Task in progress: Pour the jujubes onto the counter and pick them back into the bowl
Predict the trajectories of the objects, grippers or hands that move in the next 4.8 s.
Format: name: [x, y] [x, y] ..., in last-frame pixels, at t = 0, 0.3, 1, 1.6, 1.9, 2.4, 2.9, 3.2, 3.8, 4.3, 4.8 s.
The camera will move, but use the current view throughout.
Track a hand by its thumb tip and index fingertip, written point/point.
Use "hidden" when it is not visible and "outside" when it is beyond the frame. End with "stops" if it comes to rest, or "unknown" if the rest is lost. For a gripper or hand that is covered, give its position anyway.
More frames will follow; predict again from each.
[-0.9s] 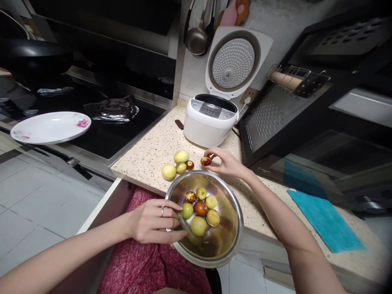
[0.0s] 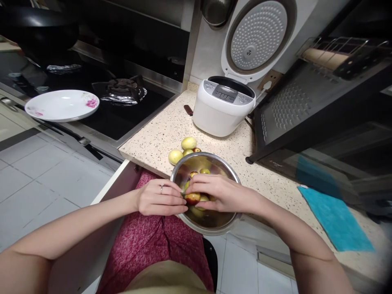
stainless steel bowl: [206, 193] [205, 192] [211, 202] [211, 203] [210, 203] [210, 203] [209, 196] [209, 196] [210, 196] [215, 202] [216, 205]
red and yellow jujube: [192, 198] [190, 199] [197, 208] [197, 210] [197, 209] [197, 209] [196, 204] [196, 204] [196, 204] [200, 210] [201, 212]
small dark red jujube: [197, 150] [197, 150] [197, 150] [197, 150] [207, 150] [217, 147] [214, 169] [214, 171] [212, 174] [213, 179] [216, 181]
left hand: [182, 212]/[186, 213] [182, 213]/[186, 213] [190, 228]/[195, 219] [192, 227]/[195, 219] [191, 228]/[193, 220] [189, 225]/[192, 218] [187, 228]/[194, 211] [187, 226]/[194, 210] [189, 221]/[195, 211] [195, 226]/[199, 223] [195, 232]/[198, 226]
right hand: [196, 206]/[187, 200] [193, 209]/[185, 202] [205, 161]/[198, 159] [208, 155]/[197, 150] [212, 148]/[207, 143] [213, 152]/[210, 145] [213, 174]/[207, 171] [220, 170]/[210, 174] [211, 165]/[205, 168] [193, 151]/[185, 148] [190, 159]/[183, 153]

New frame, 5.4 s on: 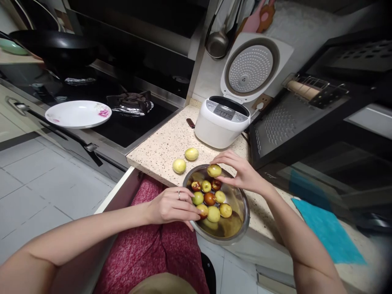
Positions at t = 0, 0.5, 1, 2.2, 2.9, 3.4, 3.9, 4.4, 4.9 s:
stainless steel bowl: [216, 204] [216, 201] [217, 200] [218, 198] [229, 185] [219, 183] [218, 184] [218, 184] [214, 183]
red and yellow jujube: [202, 211] [205, 208] [206, 207] [209, 206] [216, 192] [205, 189] [203, 190] stops
small dark red jujube: [216, 185] [217, 182] [218, 182] [218, 182] [226, 174] hidden hidden hidden hidden
small yellow-green jujube: [214, 171] [224, 186] [227, 184] [225, 189] [234, 182] hidden hidden hidden hidden
large round yellow jujube: [179, 166] [179, 166] [179, 166] [179, 166] [180, 167] [186, 169] [188, 177] [219, 165] [215, 174]
left hand: [198, 225]/[201, 219] [198, 224]/[204, 215] [199, 225]/[206, 216] [198, 217]/[210, 212] [184, 174]/[188, 158] [190, 179]/[192, 161] [193, 191]/[190, 166] [195, 199]/[199, 173] [190, 191]/[194, 188]
right hand: [216, 176]/[212, 167] [226, 192]/[219, 182] [228, 192]/[221, 182] [228, 185]/[221, 182] [230, 174]/[226, 170] [222, 173]/[218, 171] [198, 189]/[186, 183] [219, 174]/[218, 160] [216, 183]/[212, 168]

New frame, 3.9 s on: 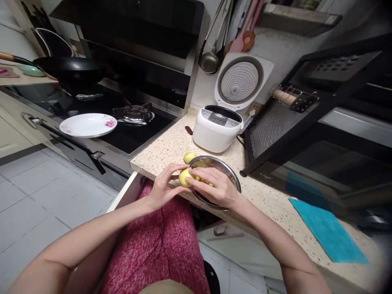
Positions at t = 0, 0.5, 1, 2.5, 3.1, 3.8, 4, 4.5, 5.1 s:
large round yellow jujube: [186, 177] [215, 165] [212, 175] stops
large oval yellow jujube: [190, 158] [190, 158] [190, 158] [188, 155] [202, 170] [204, 179] stops
left hand: [191, 189]/[188, 167] [193, 197]/[196, 172] [188, 190]/[192, 188] [191, 197]/[198, 187] [190, 196]/[197, 188] [188, 196]/[197, 187] [188, 195]/[197, 187] [188, 200]/[195, 187] [188, 202]/[195, 174]
right hand: [195, 187]/[184, 181] [214, 174]/[213, 161] [213, 183]/[209, 169] [191, 159]/[182, 154] [205, 181]/[200, 168] [210, 188]/[204, 176] [209, 188]/[203, 175] [226, 161]/[223, 158] [225, 171]/[231, 181]

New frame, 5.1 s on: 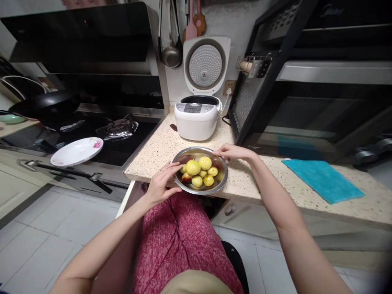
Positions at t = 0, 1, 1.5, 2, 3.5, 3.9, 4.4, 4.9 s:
stainless steel bowl: [200, 170] [193, 153] [193, 145] [193, 145] [221, 143] [228, 139] [243, 172] [221, 181]
large round yellow jujube: [205, 163] [189, 149] [188, 147] [190, 145] hidden hidden hidden hidden
large oval yellow jujube: [193, 167] [177, 157] [180, 158] [176, 160] hidden hidden hidden hidden
left hand: [183, 192]/[183, 166] [183, 172]/[166, 144] [191, 168]/[177, 140] [188, 166]/[179, 140] [201, 167]/[194, 143] [199, 169]/[191, 142] [190, 172]/[183, 145] [168, 171]/[170, 151]
right hand: [212, 154]/[222, 162] [206, 142]/[213, 144] [204, 131]/[211, 133] [202, 131]/[210, 131] [231, 126]/[232, 132] [244, 128]/[246, 133] [264, 166]/[280, 178] [245, 177]/[246, 180]

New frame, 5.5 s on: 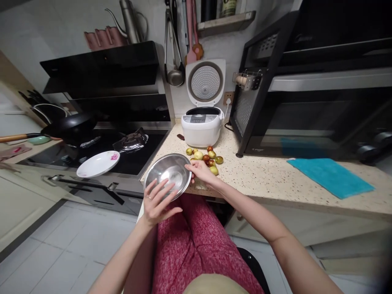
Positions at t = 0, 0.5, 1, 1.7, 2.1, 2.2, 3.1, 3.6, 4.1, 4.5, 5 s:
green jujube: [214, 171] [214, 171] [208, 170] [178, 176] [180, 177] [178, 176] [177, 170] [178, 169] [174, 170] stops
yellow jujube with red patch: hidden hidden hidden hidden hidden hidden hidden hidden [179, 169] [176, 182] [166, 178]
left hand: [179, 208]/[178, 191] [178, 198]/[182, 190] [178, 196]/[182, 188] [177, 193]/[181, 186] [178, 193]/[179, 187] [178, 193]/[180, 187] [175, 196]/[183, 190] [172, 196]/[183, 192] [174, 194]/[182, 190] [177, 196]/[184, 190] [174, 195]/[182, 187]
right hand: [181, 165]/[189, 173] [211, 163]/[213, 168] [210, 174]/[205, 169] [181, 176]/[176, 176] [181, 176]/[175, 179] [181, 174]/[176, 176] [207, 166]/[199, 165] [206, 165]/[197, 163] [185, 174]/[177, 174] [181, 180]/[177, 188] [194, 168]/[185, 170]

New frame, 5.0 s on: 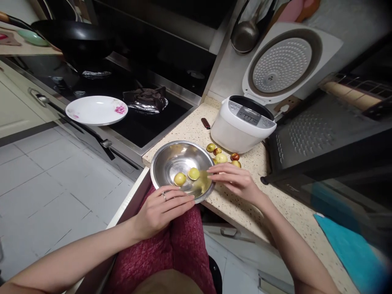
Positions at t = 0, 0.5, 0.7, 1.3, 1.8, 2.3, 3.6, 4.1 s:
yellow jujube with red patch: [180, 179] [177, 176] [187, 183] [176, 176] [176, 181] [175, 182] [176, 182] [179, 183]
mottled brown-green jujube: hidden [240, 184] [240, 185] [235, 184] [215, 180] [193, 185] [188, 188] [191, 188]
right hand: [219, 180]/[208, 179] [246, 173]/[244, 174] [241, 179]/[241, 179] [233, 187]/[228, 183] [216, 187]/[210, 175] [194, 188]/[184, 187] [223, 175]/[214, 174] [247, 174]/[243, 175]

